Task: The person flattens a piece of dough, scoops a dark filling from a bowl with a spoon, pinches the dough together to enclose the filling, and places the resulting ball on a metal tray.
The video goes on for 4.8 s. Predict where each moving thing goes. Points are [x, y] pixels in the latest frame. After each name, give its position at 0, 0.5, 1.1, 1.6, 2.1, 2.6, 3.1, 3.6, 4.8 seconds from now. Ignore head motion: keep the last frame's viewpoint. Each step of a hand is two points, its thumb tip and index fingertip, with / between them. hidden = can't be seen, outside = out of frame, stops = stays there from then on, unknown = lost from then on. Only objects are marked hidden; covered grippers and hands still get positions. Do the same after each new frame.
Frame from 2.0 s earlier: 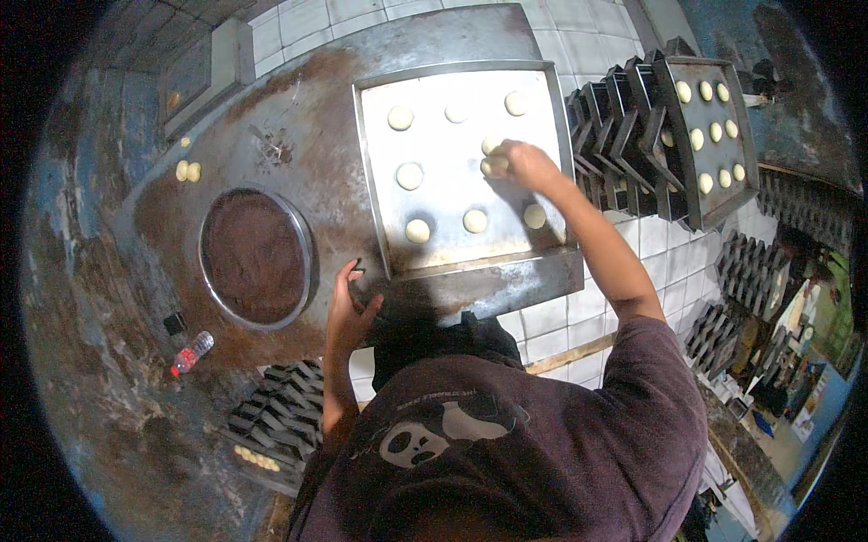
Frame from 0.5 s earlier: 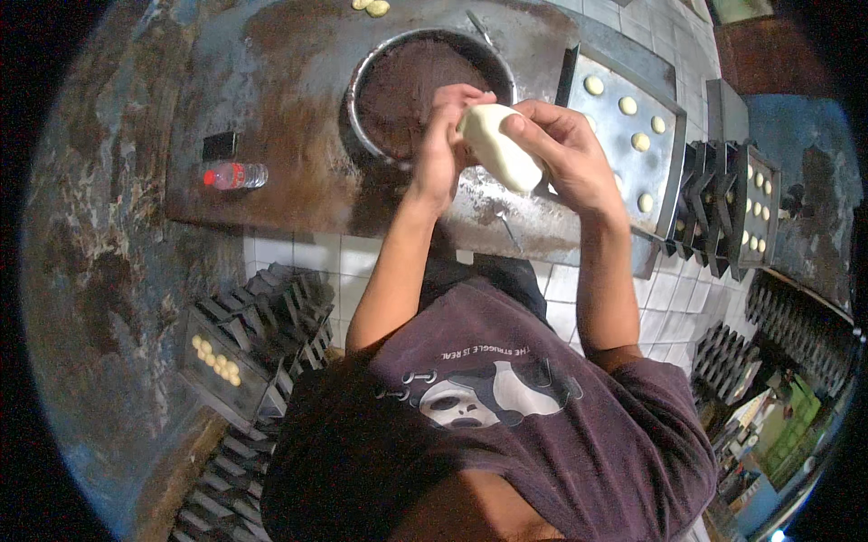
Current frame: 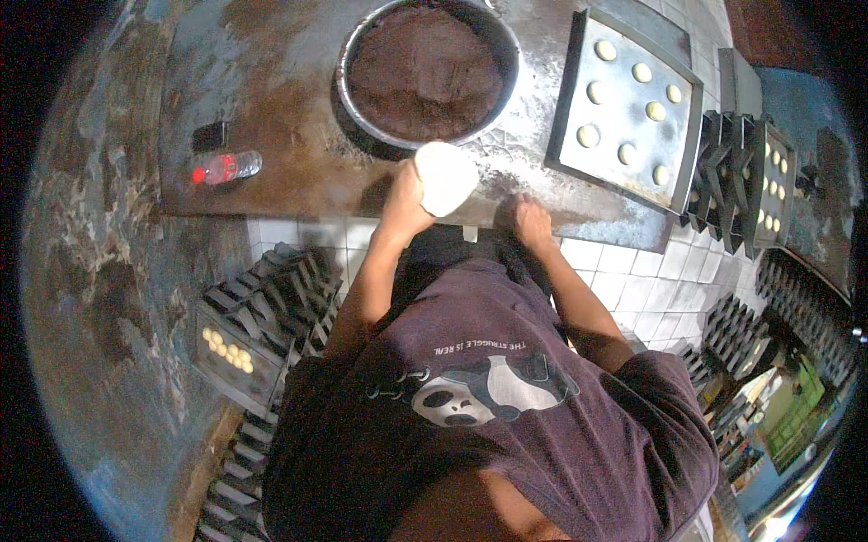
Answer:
pale dough ball: [445, 178] [357, 188] [353, 164] [392, 149] [419, 146] [446, 165] [435, 161] [444, 153] [741, 141]
metal spoon: [519, 198] [432, 21] [433, 101] [419, 150] [514, 179] [517, 202] stops
left hand: [455, 183]/[446, 157] [372, 183]/[366, 174] [387, 167]/[369, 153] [419, 154]/[403, 137] [446, 148]/[430, 134] [459, 192]/[458, 131] [425, 140]/[440, 127] [451, 138]/[456, 115] [755, 182]/[767, 115]
right hand: [510, 201]/[517, 196] [461, 28]/[450, 17] [455, 103]/[446, 103] [465, 174]/[433, 148] [516, 186]/[526, 179] [458, 158]/[459, 135] [434, 189]/[437, 131] [454, 186]/[448, 104] [691, 150]/[686, 137]

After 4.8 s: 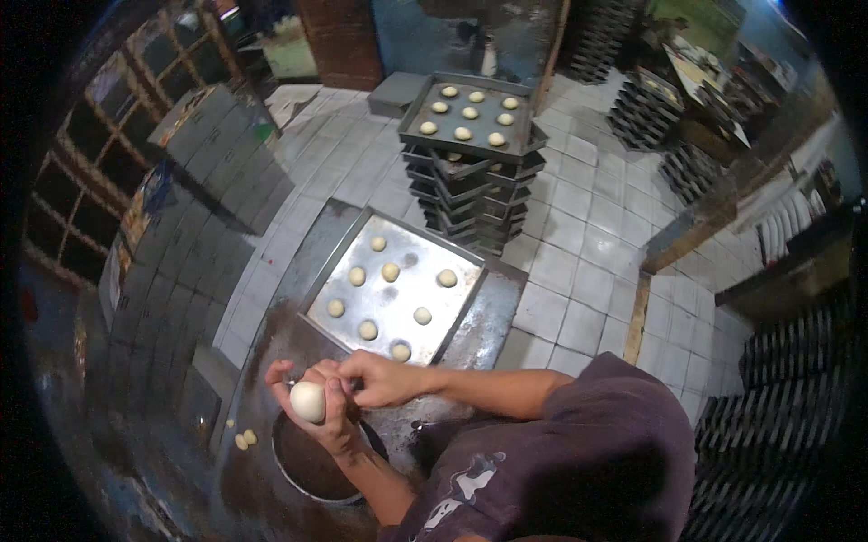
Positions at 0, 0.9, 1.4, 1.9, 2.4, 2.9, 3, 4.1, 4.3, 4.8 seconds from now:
pale dough ball: [309, 401] [411, 258] [409, 259] stops
pale dough ball: [391, 272] [391, 272] [391, 272] [387, 283] [322, 401] [325, 474] [334, 487] outside outside [335, 517]
metal spoon: [421, 446] [421, 446] [421, 446] [421, 446] [421, 446] [421, 446] [421, 446] [293, 436] [312, 439] [319, 509]
left hand: [337, 384]/[289, 361] [389, 359]/[346, 349] [415, 411]/[379, 398] [393, 386]/[365, 378] [300, 406]/[327, 397] [304, 473]/[304, 465] [338, 465]/[322, 459] outside [365, 541]/outside [344, 504]/[333, 505]
right hand: [343, 397]/[337, 394] [408, 263]/[409, 254] [403, 276]/[400, 252] [396, 281]/[395, 278] [335, 406]/[333, 395] [289, 480]/[308, 475] [298, 492]/[321, 488] [304, 416]/[295, 415] [321, 416]/[314, 418] [337, 485]/[326, 490]

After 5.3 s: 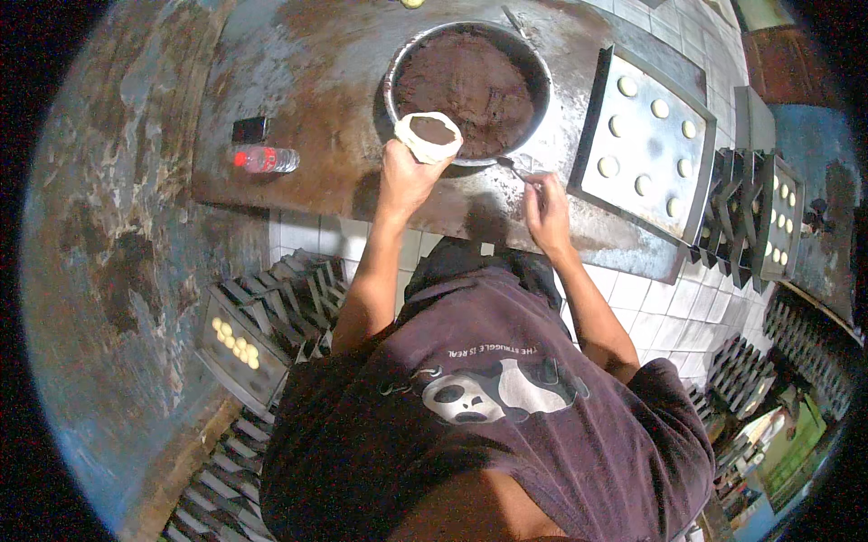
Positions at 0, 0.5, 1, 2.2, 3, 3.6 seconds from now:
pale dough ball: [429, 135] [503, 164] [496, 162] [508, 135] [715, 197] [674, 158]
metal spoon: [514, 169] [561, 232] [561, 232] [561, 232] hidden hidden
left hand: [457, 149]/[444, 132] [519, 193]/[509, 168] [515, 186]/[515, 151] [497, 117]/[502, 103] [746, 221]/[754, 182] [671, 168]/[676, 141]
right hand: [532, 193]/[528, 177] [513, 220]/[501, 121] [518, 165]/[515, 145] [526, 146]/[523, 117] [715, 198]/[708, 179] [678, 161]/[678, 149]

